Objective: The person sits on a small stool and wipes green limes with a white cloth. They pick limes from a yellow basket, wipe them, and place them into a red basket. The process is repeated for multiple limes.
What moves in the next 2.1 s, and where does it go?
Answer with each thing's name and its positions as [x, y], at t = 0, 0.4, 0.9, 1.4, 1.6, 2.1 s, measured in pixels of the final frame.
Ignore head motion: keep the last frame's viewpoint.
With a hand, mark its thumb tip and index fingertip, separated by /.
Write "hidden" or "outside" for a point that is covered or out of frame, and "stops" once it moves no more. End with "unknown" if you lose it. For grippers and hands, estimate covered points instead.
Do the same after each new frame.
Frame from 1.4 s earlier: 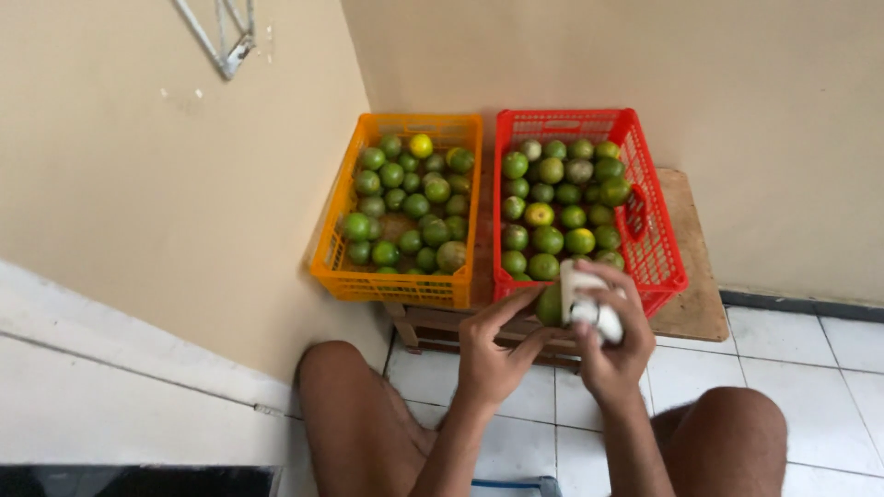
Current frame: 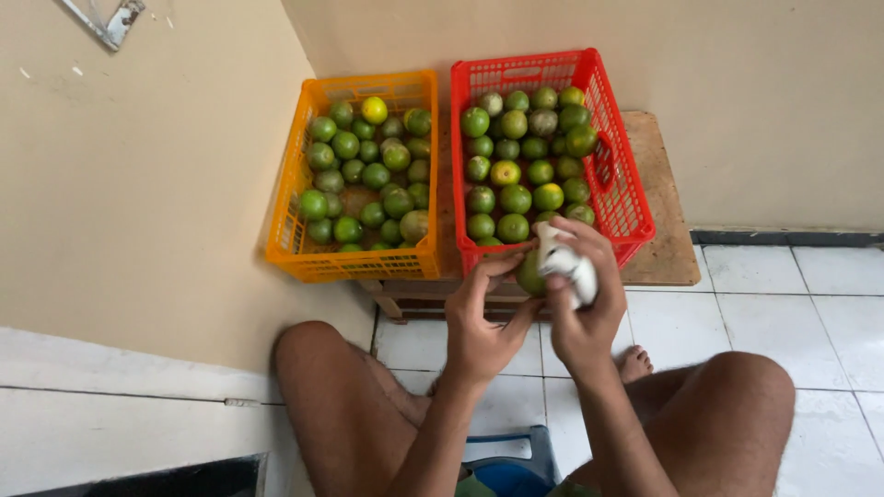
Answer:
green lime: [535, 272] [522, 273] [541, 293] [523, 278] [532, 280] [519, 268]
white cloth with black markings: [566, 266] [552, 268] [571, 271] [558, 267] [549, 245] [551, 249]
left hand: [547, 294]/[521, 258] [531, 291]/[515, 259] [545, 315]/[535, 273] [524, 297]/[515, 261] [537, 301]/[520, 261] [530, 291]/[512, 245]
right hand: [551, 277]/[559, 241] [531, 280]/[540, 244] [570, 277]/[563, 242] [540, 278]/[556, 234] [570, 256]/[549, 230] [542, 259]/[550, 218]

